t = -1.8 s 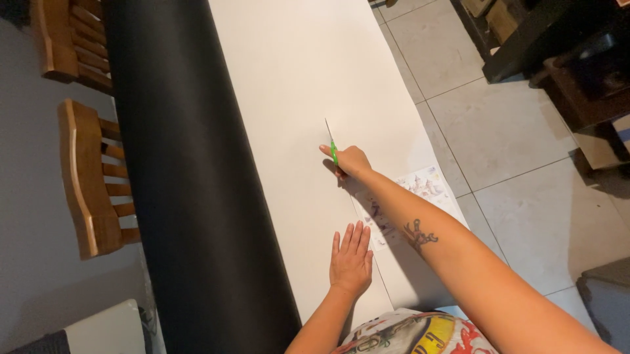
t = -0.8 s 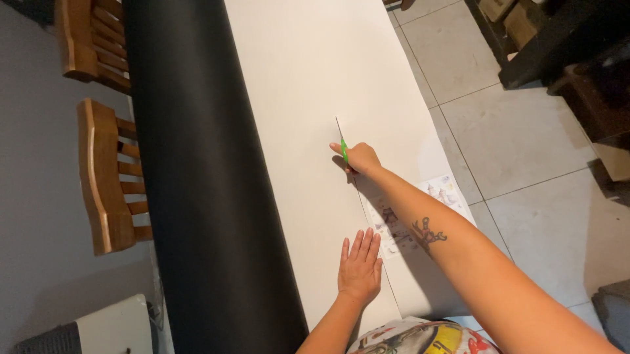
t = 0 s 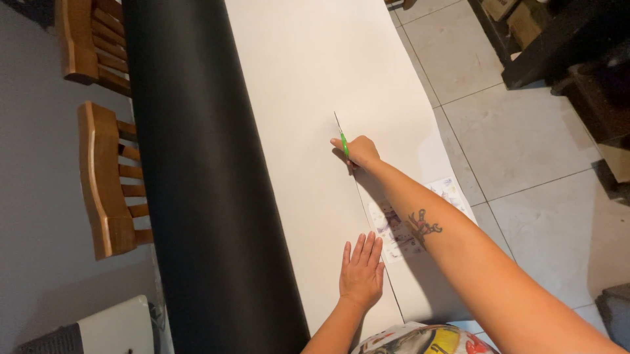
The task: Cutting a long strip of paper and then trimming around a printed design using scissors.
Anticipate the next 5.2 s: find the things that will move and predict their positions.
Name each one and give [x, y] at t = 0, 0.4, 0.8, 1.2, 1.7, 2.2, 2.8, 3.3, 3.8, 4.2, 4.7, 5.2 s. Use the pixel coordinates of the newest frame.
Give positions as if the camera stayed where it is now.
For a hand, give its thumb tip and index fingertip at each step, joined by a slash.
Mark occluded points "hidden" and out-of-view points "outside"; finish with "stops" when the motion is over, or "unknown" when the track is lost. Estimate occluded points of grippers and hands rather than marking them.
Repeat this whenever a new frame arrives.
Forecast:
green-handled scissors: [344, 141] [366, 174] [499, 259] [507, 288] [517, 266] [471, 202] [442, 104] [433, 90] [376, 138] [357, 143] [347, 137] [345, 137]
printed illustration sheet: [420, 217] [420, 217] [420, 217] [420, 217] [420, 217] [420, 221] [393, 134] [387, 112] stops
left hand: [382, 264]/[380, 238] [383, 262]/[381, 238] [390, 270]/[377, 243] [412, 316]/[396, 283] [411, 316]/[407, 288] [409, 256]/[411, 240] [389, 170]/[388, 154] [385, 152]/[377, 138] [388, 165]/[377, 140] [390, 164]/[382, 151] [382, 161]/[378, 162] [377, 154]/[377, 156]
right hand: [331, 141]/[350, 159] [354, 178]/[375, 197] [475, 259]/[487, 256] [489, 298]/[502, 285] [502, 275]/[513, 265] [460, 215]/[474, 203] [429, 120]/[443, 108] [422, 105]/[436, 96] [364, 135]/[376, 164] [344, 141]/[360, 159] [334, 137]/[349, 163] [332, 137]/[350, 163]

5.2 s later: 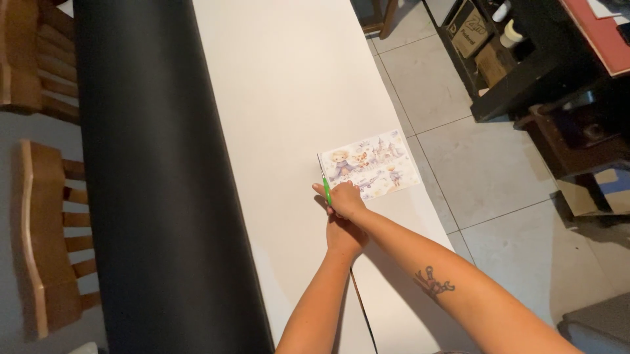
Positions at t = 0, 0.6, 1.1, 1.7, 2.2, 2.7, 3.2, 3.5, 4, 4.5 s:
green-handled scissors: [325, 184] [321, 180] [318, 175] [317, 168] [314, 158] [313, 151] [311, 148] [311, 150] [309, 142] [308, 135]
left hand: [359, 215]/[359, 215] [359, 217]/[360, 214] [359, 222]/[357, 209] [361, 223]/[354, 198] [366, 222]/[355, 191] [371, 226]/[353, 195] [372, 228]/[351, 194] [373, 228]/[350, 196] [373, 226]/[350, 199] [376, 221]/[350, 197]
right hand: [311, 185]/[329, 211] [309, 183]/[324, 204] [305, 178]/[322, 201] [304, 172]/[319, 190] [300, 161]/[317, 181] [298, 153]/[315, 175] [297, 149]/[313, 171] [300, 153]/[314, 171] [295, 144]/[311, 165] [295, 137]/[311, 158]

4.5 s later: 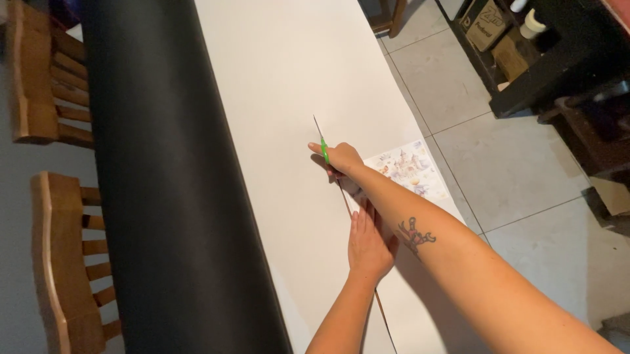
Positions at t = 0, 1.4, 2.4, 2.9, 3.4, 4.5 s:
green-handled scissors: [323, 145] [319, 135] [493, 315] hidden hidden [375, 156]
left hand: [401, 235]/[371, 209] [400, 238]/[376, 208] [396, 230]/[385, 202] [384, 228]/[385, 206] [398, 225]/[375, 209] [422, 200]/[398, 196]
right hand: [309, 147]/[327, 168] [306, 137]/[323, 157] [474, 319]/[486, 321] [598, 307]/[606, 310] unknown

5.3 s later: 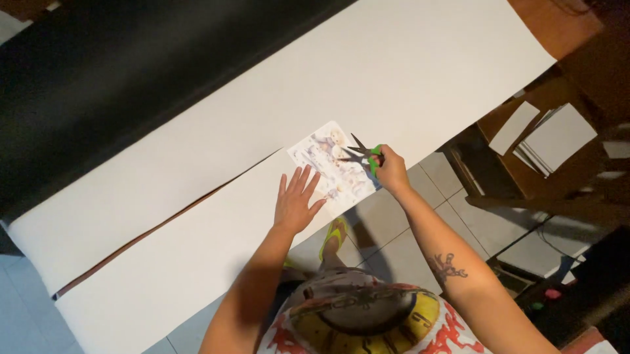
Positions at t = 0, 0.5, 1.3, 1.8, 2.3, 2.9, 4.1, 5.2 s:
green-handled scissors: [369, 154] [391, 145] [255, 174] [269, 156] [271, 151] [276, 146] [290, 137] [300, 129]
left hand: [326, 199]/[319, 173] [322, 195]/[315, 171] [249, 174]/[244, 151] [248, 176]/[243, 151] [247, 175]/[242, 152] [246, 171]/[241, 152] stops
right hand: [374, 166]/[374, 156] [369, 159]/[391, 150] [248, 158]/[238, 186] [263, 139]/[254, 162] [258, 137]/[248, 162] [272, 130]/[260, 153] [286, 123]/[275, 144] [296, 114]/[284, 137]

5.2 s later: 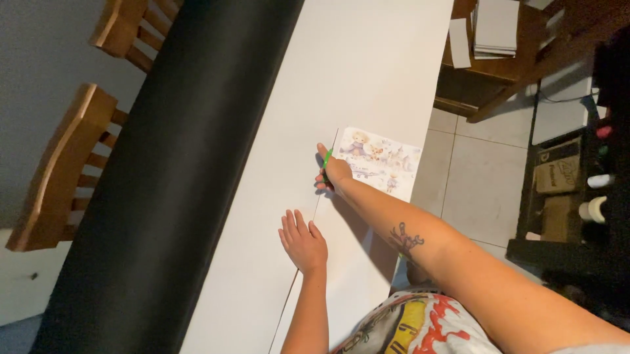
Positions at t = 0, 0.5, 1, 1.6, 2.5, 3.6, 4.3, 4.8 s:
green-handled scissors: [329, 155] [331, 152] [331, 154] [332, 149] [336, 133] [340, 133] [341, 125] [342, 115]
left hand: [310, 223]/[297, 212] [309, 223]/[296, 212] [309, 225]/[296, 214] [308, 226]/[296, 215] [307, 226]/[295, 215] [323, 202]/[306, 190] [340, 174]/[324, 161] [340, 175]/[324, 161]
right hand: [318, 146]/[321, 172] [320, 146]/[323, 170] [320, 145]/[324, 169] [321, 141]/[324, 164] [325, 125]/[327, 152] [329, 130]/[332, 150] [330, 118]/[331, 143] [332, 109]/[333, 135]

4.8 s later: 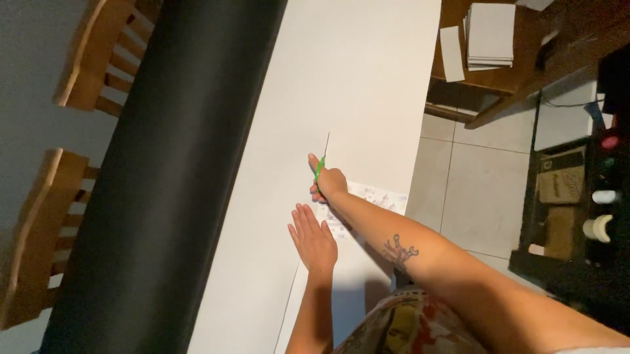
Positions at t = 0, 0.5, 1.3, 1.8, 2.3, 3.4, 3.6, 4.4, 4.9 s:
green-handled scissors: [321, 163] [324, 158] [326, 149] [327, 143] [331, 140] [333, 132] stops
left hand: [323, 222]/[307, 207] [323, 222]/[307, 208] [323, 223]/[307, 208] [324, 223]/[307, 208] [324, 223]/[307, 208] [323, 226]/[307, 210] [323, 227]/[306, 211] [326, 222]/[306, 209] [335, 165]/[320, 150]
right hand: [309, 158]/[313, 183] [311, 150]/[314, 176] [315, 141]/[316, 167] [318, 135]/[320, 161] [320, 132]/[323, 156] [323, 126]/[327, 149] stops

